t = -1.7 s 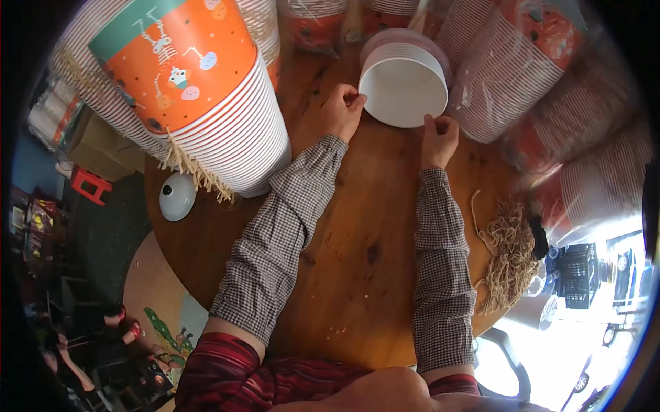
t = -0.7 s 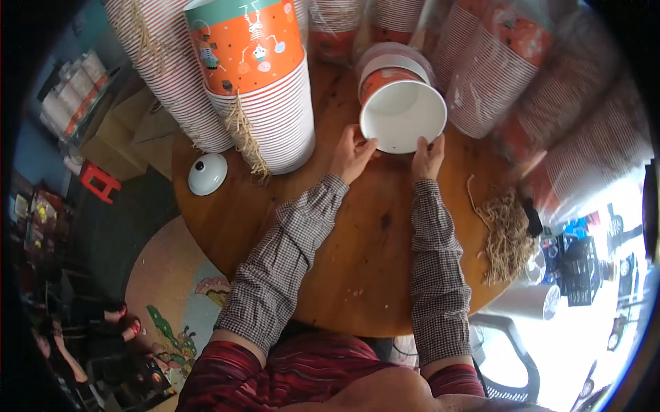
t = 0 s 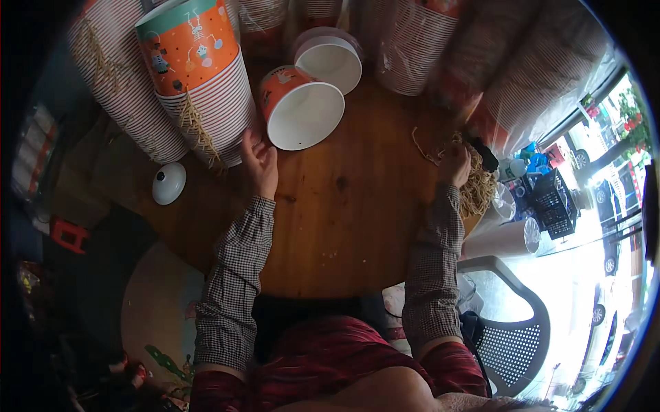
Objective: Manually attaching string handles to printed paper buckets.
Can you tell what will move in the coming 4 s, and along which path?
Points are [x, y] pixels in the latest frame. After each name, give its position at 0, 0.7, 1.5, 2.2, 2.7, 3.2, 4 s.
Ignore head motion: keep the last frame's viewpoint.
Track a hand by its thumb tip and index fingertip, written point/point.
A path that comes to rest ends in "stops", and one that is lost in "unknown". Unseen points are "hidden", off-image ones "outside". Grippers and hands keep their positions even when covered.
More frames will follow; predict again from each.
piece of tan twine: [421, 147] [424, 151] [411, 143] [387, 160] [306, 163] [327, 170] [338, 148]
left hand: [276, 147]/[254, 129] [370, 176]/[374, 159] [409, 148]/[412, 150] [361, 165]/[361, 169] [326, 155]/[325, 151] [332, 165]/[333, 160] [333, 166]/[333, 161]
right hand: [448, 142]/[451, 146] [441, 144]/[439, 139] [415, 148]/[410, 137] [455, 148]/[453, 144] [382, 128]/[372, 139] [329, 144]/[322, 147] [349, 136]/[344, 138]

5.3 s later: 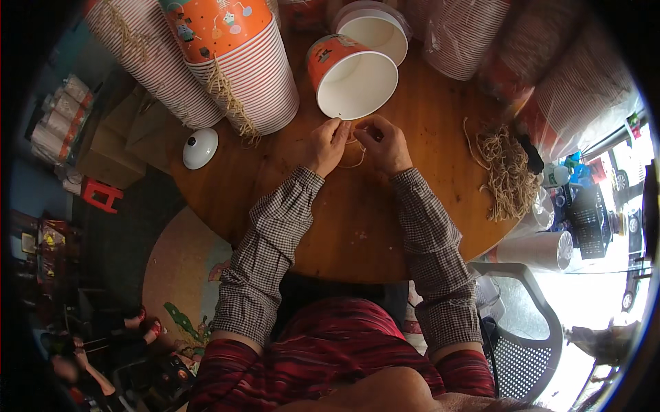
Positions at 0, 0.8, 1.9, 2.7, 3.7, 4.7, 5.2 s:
orange printed paper bucket: [353, 77] [353, 77] [359, 115] [334, 93] [346, 91] [347, 88] [337, 89]
piece of tan twine: [359, 157] [361, 154] [420, 111] [423, 124] [424, 123] [428, 127] [425, 128]
left hand: [350, 122]/[346, 124] [349, 125]/[345, 121] [316, 113]/[306, 103] [367, 136]/[351, 113] [369, 144]/[365, 124] [376, 128]/[375, 112] [373, 119]/[371, 113]
right hand: [360, 134]/[362, 128] [367, 128]/[369, 129] [430, 108]/[426, 109] [387, 122]/[387, 121] [386, 123]/[385, 122] [387, 124]/[391, 111] [383, 126]/[383, 112]

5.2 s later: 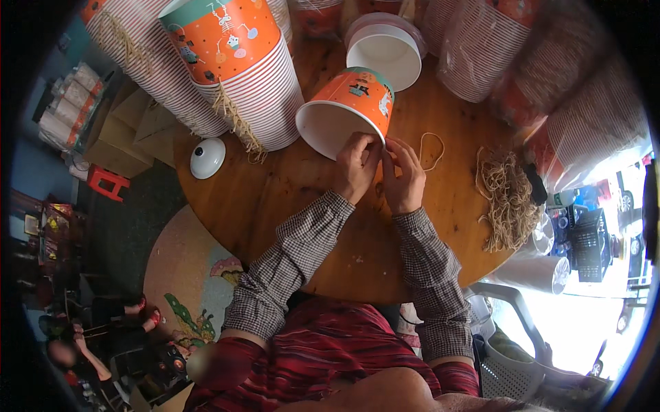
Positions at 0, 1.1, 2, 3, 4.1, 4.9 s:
piece of tan twine: [430, 159] [420, 153] [400, 117] [395, 153] [434, 168] [437, 166]
left hand: [379, 145]/[378, 139] [379, 152]/[383, 143] [381, 151]/[375, 143] [362, 147]/[363, 142] [382, 163]/[384, 161] [361, 136]/[371, 163]
right hand: [388, 154]/[389, 139] [392, 155]/[392, 150] [392, 160]/[391, 143] [420, 148]/[417, 151] [392, 158]/[385, 151] [392, 158]/[392, 165]

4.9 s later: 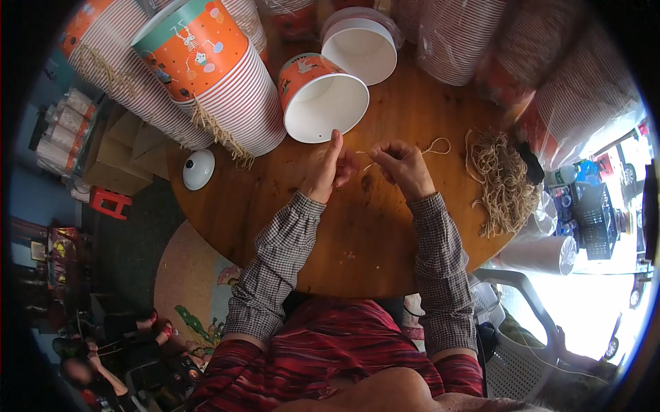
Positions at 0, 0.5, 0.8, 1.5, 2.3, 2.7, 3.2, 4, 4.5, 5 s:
orange printed paper bucket: [324, 98] [324, 98] [324, 98] [354, 113] [335, 116] [338, 114] [337, 117] [315, 126] [306, 121] [307, 117]
left hand: [340, 132]/[355, 158] [362, 147]/[353, 157] [375, 128]/[361, 126] [351, 155]/[344, 152] [346, 168]/[343, 162] [354, 171]/[353, 158] [358, 172]/[352, 164] [359, 146]/[359, 140] [355, 164]/[355, 158] [354, 142]/[360, 131]
right hand: [374, 151]/[375, 158] [370, 154]/[371, 157] [392, 138]/[394, 139] [403, 132]/[401, 132] [365, 151]/[364, 146] [368, 150]/[370, 145] [365, 153]/[366, 148] [367, 152]/[370, 142] [363, 159]/[362, 147] [371, 154]/[370, 146]

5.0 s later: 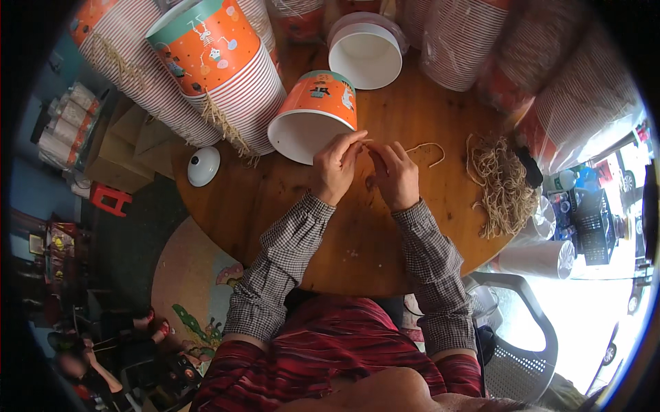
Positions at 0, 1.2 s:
orange printed paper bucket: [315, 116] [349, 114]
piece of tan twine: [415, 148] [381, 167]
left hand: [359, 143]/[366, 131] [372, 147]/[373, 147]

